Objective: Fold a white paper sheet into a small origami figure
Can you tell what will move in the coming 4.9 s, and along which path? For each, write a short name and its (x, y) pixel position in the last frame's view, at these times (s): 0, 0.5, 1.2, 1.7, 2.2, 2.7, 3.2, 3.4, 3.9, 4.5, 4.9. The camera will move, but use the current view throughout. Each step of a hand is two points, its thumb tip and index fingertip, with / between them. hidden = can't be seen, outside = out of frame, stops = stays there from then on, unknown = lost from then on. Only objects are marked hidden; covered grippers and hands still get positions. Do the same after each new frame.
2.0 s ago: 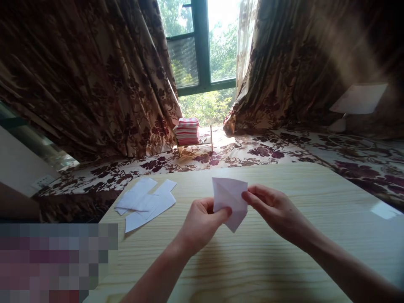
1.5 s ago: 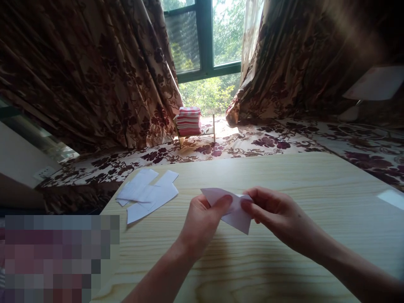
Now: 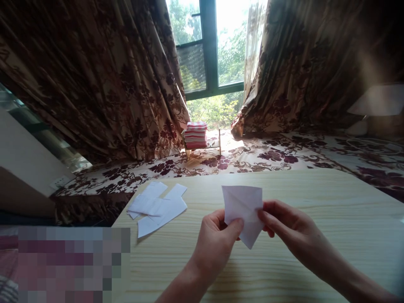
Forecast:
folded white origami paper: (244, 212) (242, 215) (241, 216) (244, 211) (244, 218) (254, 203) (245, 211) (245, 209) (245, 225) (251, 230) (249, 233)
left hand: (247, 220)/(249, 224) (247, 224)/(249, 224) (243, 219)/(246, 221) (249, 218)/(249, 220) (249, 220)/(251, 220) (252, 223)/(257, 236) (244, 214)/(247, 215) (241, 212)/(245, 212) (231, 217)/(232, 212) (257, 253)/(261, 253) (257, 260)/(256, 247)
right hand: (258, 212)/(253, 214) (259, 212)/(253, 212) (256, 212)/(252, 215) (259, 209)/(253, 212) (257, 214)/(249, 216) (257, 211)/(266, 231) (249, 225)/(260, 243) (251, 228)/(258, 245) (255, 236)/(254, 239) (262, 235)/(270, 239) (259, 239)/(269, 246)

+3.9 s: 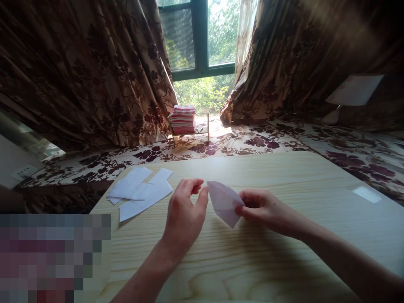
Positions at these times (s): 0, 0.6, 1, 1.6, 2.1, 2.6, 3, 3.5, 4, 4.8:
folded white origami paper: (226, 202) (232, 206) (230, 209) (230, 213) (230, 217) (230, 214) (230, 214) (229, 211) (238, 218) (235, 214)
left hand: (213, 195)/(214, 191) (236, 226)/(240, 226) (235, 231)/(235, 221) (235, 234)/(233, 214) (234, 234)/(232, 214) (234, 234)/(231, 211) (234, 235)/(231, 214) (236, 229)/(229, 214) (220, 199)/(224, 203) (239, 240)/(237, 240)
right hand: (234, 211)/(234, 214) (242, 210)/(248, 213) (239, 214)/(247, 219) (238, 214)/(237, 218) (239, 217)/(230, 213) (243, 219)/(231, 216) (243, 217)/(237, 220) (237, 206)/(243, 215) (248, 207)/(246, 206) (245, 207)/(245, 205)

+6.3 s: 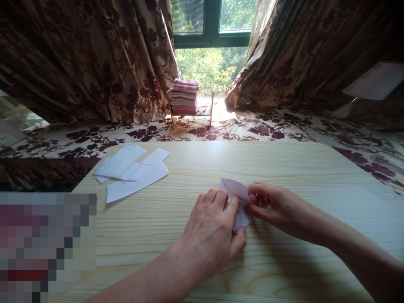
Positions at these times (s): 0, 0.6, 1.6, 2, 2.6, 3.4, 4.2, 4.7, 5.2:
folded white origami paper: (237, 200) (238, 200) (237, 207) (238, 208) (239, 208) (241, 211) (240, 213) (237, 213) (232, 214)
left hand: (242, 228)/(240, 205) (243, 228)/(241, 207) (242, 227)/(236, 209) (243, 231)/(239, 207) (242, 230)/(239, 211) (242, 231)/(240, 215) (243, 232)/(241, 216) (238, 226)/(239, 218) (212, 201)/(222, 198)
right hand: (248, 206)/(253, 209) (248, 203)/(254, 211) (248, 211)/(240, 207) (250, 215)/(239, 209) (258, 222)/(249, 220) (251, 208)/(256, 216) (253, 213)/(248, 216) (251, 219)/(248, 221) (246, 221)/(247, 220)

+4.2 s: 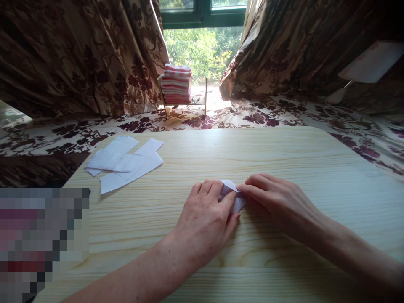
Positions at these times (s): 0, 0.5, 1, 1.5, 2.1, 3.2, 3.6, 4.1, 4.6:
left hand: (237, 213)/(235, 198) (231, 207)/(233, 200) (206, 186)/(216, 183) (216, 189)/(219, 189) (225, 182)/(225, 185) (222, 199)/(226, 199) (223, 201)/(225, 199) (221, 204)/(227, 202) (215, 198)/(230, 191)
right hand: (247, 195)/(241, 198) (244, 200)/(242, 203) (240, 202)/(241, 202) (239, 202)/(240, 201) (240, 201)/(242, 203) (239, 201)/(242, 202) (239, 202)/(240, 201) (238, 202)/(239, 201) (238, 203)/(232, 202)

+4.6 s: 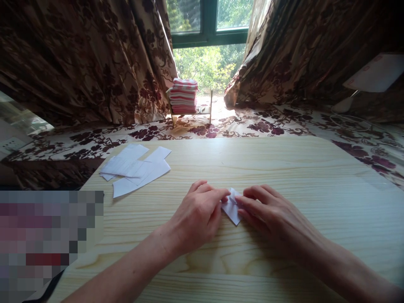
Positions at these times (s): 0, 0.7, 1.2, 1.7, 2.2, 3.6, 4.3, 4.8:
folded white origami paper: (232, 205) (234, 206) (238, 203) (234, 190) (233, 190) (237, 197) (241, 201) (230, 195)
left hand: (220, 204)/(234, 199) (226, 203)/(230, 202) (234, 197)/(234, 207) (229, 195)/(237, 201) (230, 194)/(236, 197) (234, 193)/(241, 202) (237, 188)/(244, 207) (232, 181)/(236, 191)
right hand: (242, 210)/(236, 209) (241, 209)/(234, 208) (245, 207)/(243, 200) (246, 187)/(243, 184) (239, 183)/(239, 189) (239, 182)/(239, 192) (245, 176)/(242, 194) (239, 184)/(243, 202)

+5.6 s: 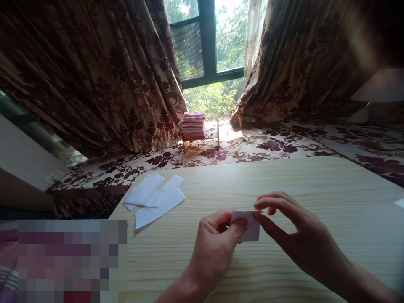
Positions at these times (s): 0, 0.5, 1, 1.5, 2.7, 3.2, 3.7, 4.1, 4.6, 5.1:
folded white origami paper: (247, 226) (251, 227) (250, 219) (252, 223) (254, 220) (257, 227) (263, 231) (246, 211) (249, 214) (243, 207)
left hand: (250, 219)/(257, 217) (249, 220)/(258, 215) (250, 214)/(250, 209) (244, 210)/(253, 213) (251, 217)/(254, 210) (254, 221)/(267, 233) (252, 221)/(264, 239) (239, 210)/(245, 232) (252, 220)/(253, 224) (249, 215)/(246, 215)
right hand: (258, 215)/(255, 211) (262, 215)/(260, 214) (265, 214)/(262, 214) (265, 215)/(262, 215) (261, 213)/(258, 212) (260, 215)/(260, 223) (255, 212)/(258, 225) (259, 209)/(253, 218) (253, 214)/(256, 227) (251, 218)/(254, 231)

